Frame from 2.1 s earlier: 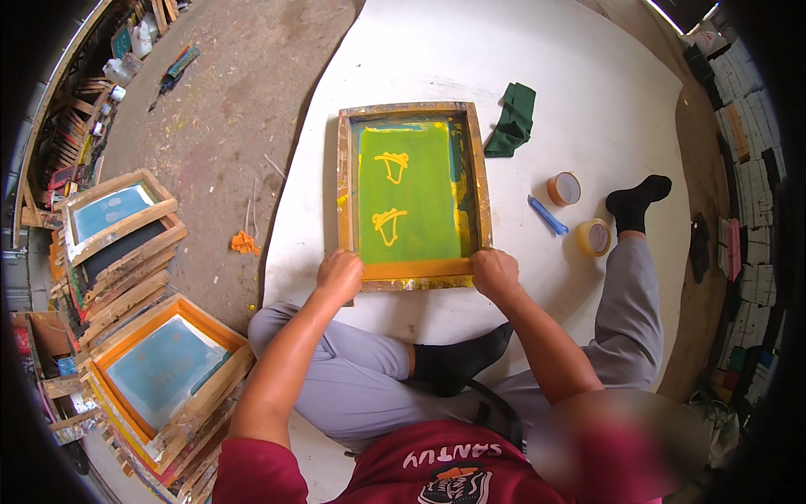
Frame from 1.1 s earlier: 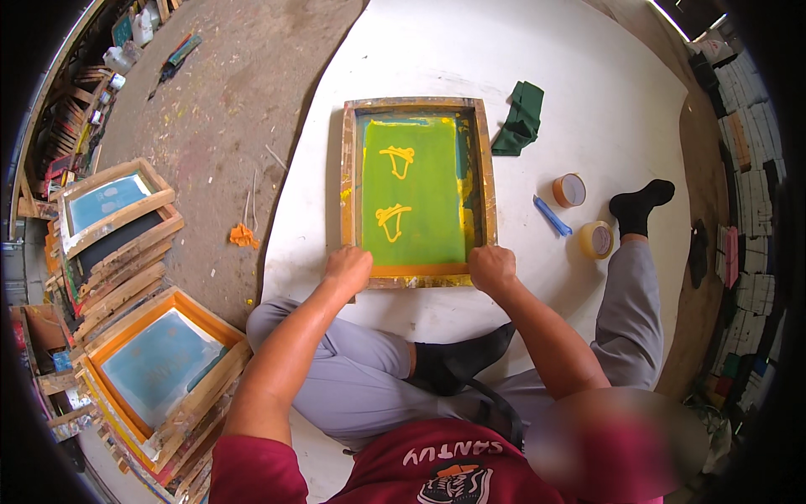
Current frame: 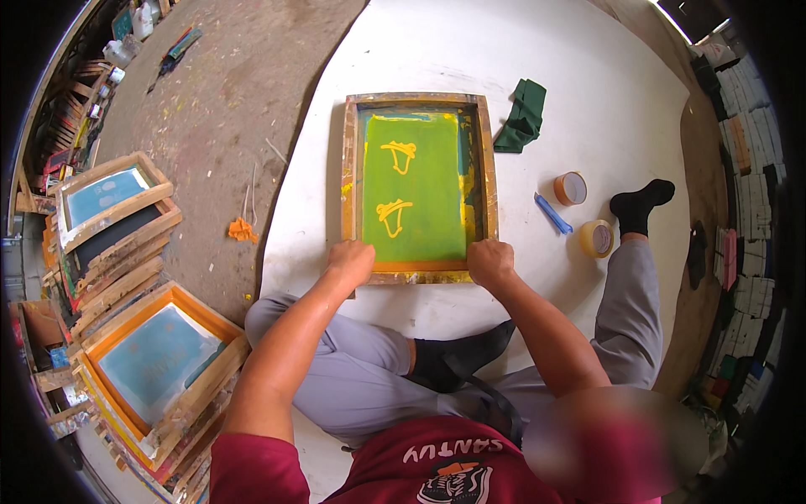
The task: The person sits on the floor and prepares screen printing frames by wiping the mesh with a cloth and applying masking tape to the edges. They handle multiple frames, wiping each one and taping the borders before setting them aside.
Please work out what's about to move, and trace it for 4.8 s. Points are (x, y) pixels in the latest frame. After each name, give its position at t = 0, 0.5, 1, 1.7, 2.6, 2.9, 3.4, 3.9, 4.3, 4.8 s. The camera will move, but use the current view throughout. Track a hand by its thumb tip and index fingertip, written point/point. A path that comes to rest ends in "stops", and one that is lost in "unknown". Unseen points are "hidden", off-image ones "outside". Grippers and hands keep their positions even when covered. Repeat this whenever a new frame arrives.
dark green cloth: (521, 117) (521, 117) (521, 117) (521, 117) (521, 117) (521, 117) (521, 117) (521, 117) (521, 117) (542, 87)
left hand: (358, 265)/(359, 266) (359, 264)/(360, 263) (365, 257)/(364, 255) (408, 293)/(409, 261) (381, 283)/(370, 269) (351, 231)/(337, 220) stops
right hand: (481, 262)/(478, 265) (480, 262)/(477, 262) (476, 258)/(475, 257) (442, 290)/(442, 263) (467, 278)/(460, 264) (418, 291)/(418, 271) (376, 297)/(371, 270) (378, 297)/(368, 274) (482, 165)/(484, 157) (555, 93)/(562, 90)

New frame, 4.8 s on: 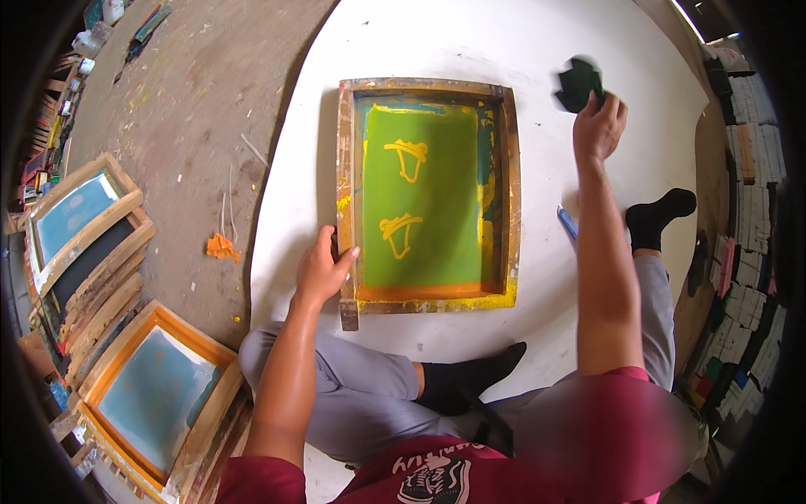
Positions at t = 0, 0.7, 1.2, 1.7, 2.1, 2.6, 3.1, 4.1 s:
dark green cloth: (579, 84) (423, 258) (392, 257) (474, 258) (479, 260) (467, 262) (414, 262) (395, 259)
right hand: (593, 94)/(601, 91) (408, 306)/(404, 292) (385, 321)/(373, 297) (486, 305)/(482, 291) (489, 307)/(488, 289) (456, 312)/(450, 297) (413, 320)/(399, 298) (395, 321)/(384, 299)

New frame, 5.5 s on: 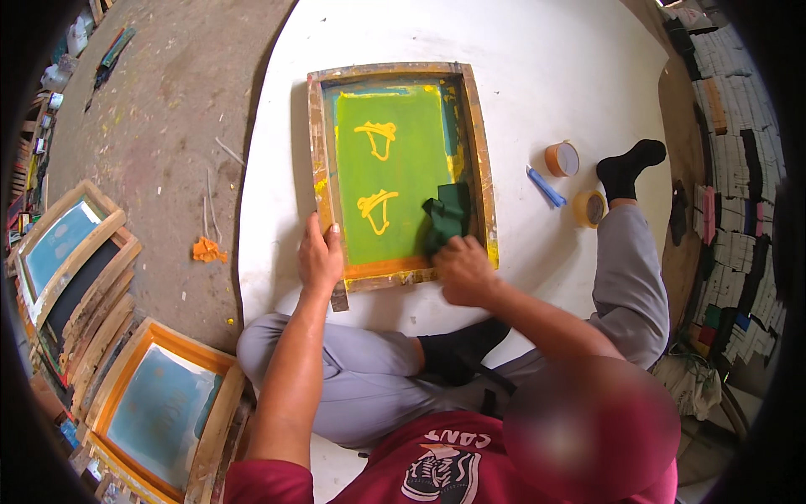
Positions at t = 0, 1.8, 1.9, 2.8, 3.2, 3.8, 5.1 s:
dark green cloth: (446, 218) (420, 243) (438, 242) (394, 225) (368, 228) (371, 228) (419, 202)
orange-brown tape roll: (562, 159) (562, 159) (562, 159) (562, 159) (562, 159) (562, 159) (536, 140)
left hand: (334, 227)/(317, 213) (347, 225)/(328, 211) (347, 225)/(328, 210) (335, 234)/(318, 219) (334, 235)/(316, 222) (331, 228)/(319, 213) (361, 221)/(357, 212)
right hand: (452, 278)/(448, 270) (441, 279)/(436, 266) (456, 279)/(451, 265) (403, 295)/(383, 273) (370, 297)/(351, 275) (386, 286)/(371, 270) (531, 161)/(529, 153)

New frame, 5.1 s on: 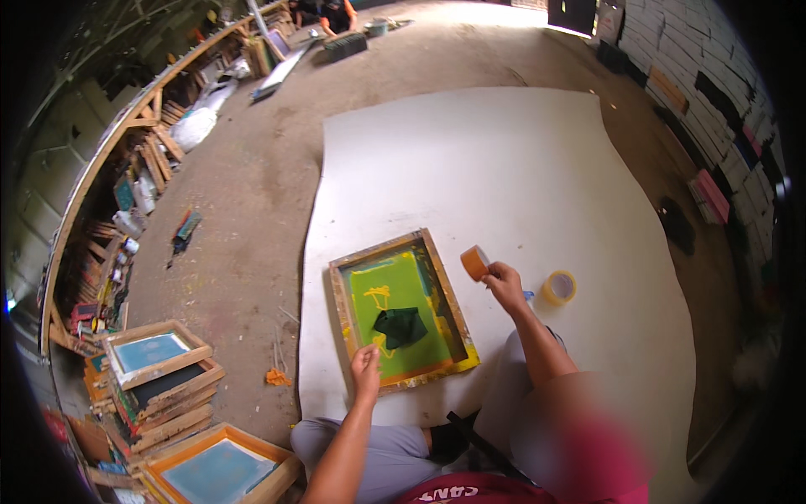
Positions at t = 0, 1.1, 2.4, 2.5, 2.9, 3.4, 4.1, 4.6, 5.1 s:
wooden screen frame with green mesh: (401, 312) (401, 312) (401, 312) (401, 312) (401, 312) (401, 312) (401, 312) (397, 313) (384, 296)
orange-brown tape roll: (476, 263) (380, 354) (387, 378) (389, 373) (399, 373) (427, 368) (455, 348) (462, 373) (437, 331)
strip of orange-brown tape: hidden hidden hidden hidden hidden hidden (409, 346) (416, 372) (391, 336)
left hand: (373, 350)/(372, 346) (359, 338)/(367, 330) (376, 351)/(373, 351) (373, 351)/(372, 350) (376, 351)/(375, 352) (387, 344)/(389, 348) (364, 350)/(366, 354) (370, 381)/(371, 385) (346, 343)/(345, 346)
right hand: (484, 279)/(482, 274) (404, 351)/(400, 334) (388, 376)/(397, 337) (395, 372)/(403, 344) (405, 363)/(403, 344) (421, 358)/(421, 341) (456, 343)/(458, 329) (469, 364)/(470, 356) (445, 334)/(448, 317)

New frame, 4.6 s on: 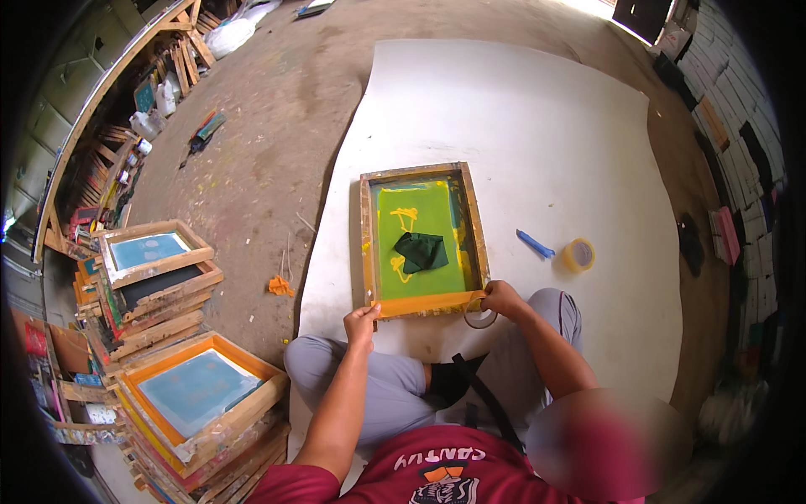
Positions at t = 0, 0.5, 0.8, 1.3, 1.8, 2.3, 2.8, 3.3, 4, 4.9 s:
wooden screen frame with green mesh: (421, 239) (413, 219) stops
orange-brown tape roll: (480, 311) (471, 255) (486, 266) (495, 273) stops
blue utility knife: (535, 244) (535, 244) (535, 244) (535, 244) (535, 244) (535, 244) (535, 244) (525, 253) (476, 280) (471, 282)
strip of orange-brown tape: (428, 304) (415, 259) (419, 269) (419, 279) stops
left hand: (379, 304)/(379, 309) (365, 259)/(363, 262) (367, 258)/(364, 265) (368, 275)/(362, 281) stops
right hand: (482, 307)/(484, 299) (470, 267)/(476, 251) (480, 285)/(482, 264) (492, 286)/(494, 268) (490, 286)/(490, 278) (488, 290)/(489, 280) (468, 300)/(475, 268) (530, 258)/(537, 253) (480, 287)/(480, 268) (476, 290)/(474, 270)

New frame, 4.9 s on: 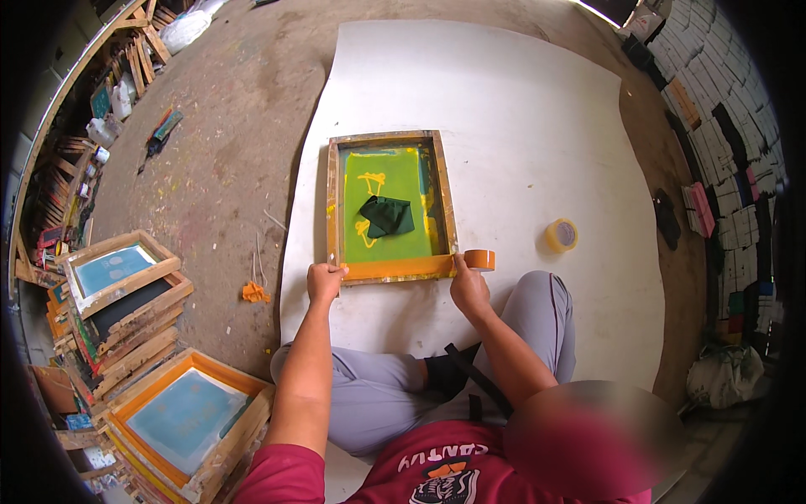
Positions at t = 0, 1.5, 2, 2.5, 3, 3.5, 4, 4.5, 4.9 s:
orange-brown tape roll: (480, 260) (480, 260) (477, 264) (508, 228) (523, 209) stops
blue utility knife: (457, 267) (457, 273) (479, 254) (515, 227) (501, 232) (512, 240) stops
strip of orange-brown tape: (398, 267) (400, 269) (401, 268) (396, 272) (396, 276) (392, 271) (397, 271) (403, 275) (410, 284)
left hand: (347, 269)/(341, 273) (346, 270)/(340, 274) (346, 270)/(339, 275) (342, 272)/(335, 276) (343, 277)/(337, 284) (340, 274)/(333, 280) (345, 277)/(337, 281) (351, 281)/(344, 289) (356, 291)/(351, 296)
right hand: (462, 275)/(458, 254) (460, 292)/(457, 267) (471, 261)/(484, 255) (505, 234)/(512, 232) (498, 229)/(511, 214) (433, 264)/(436, 251) (446, 258)/(450, 255) (450, 265)/(456, 266) (462, 270)/(466, 268)

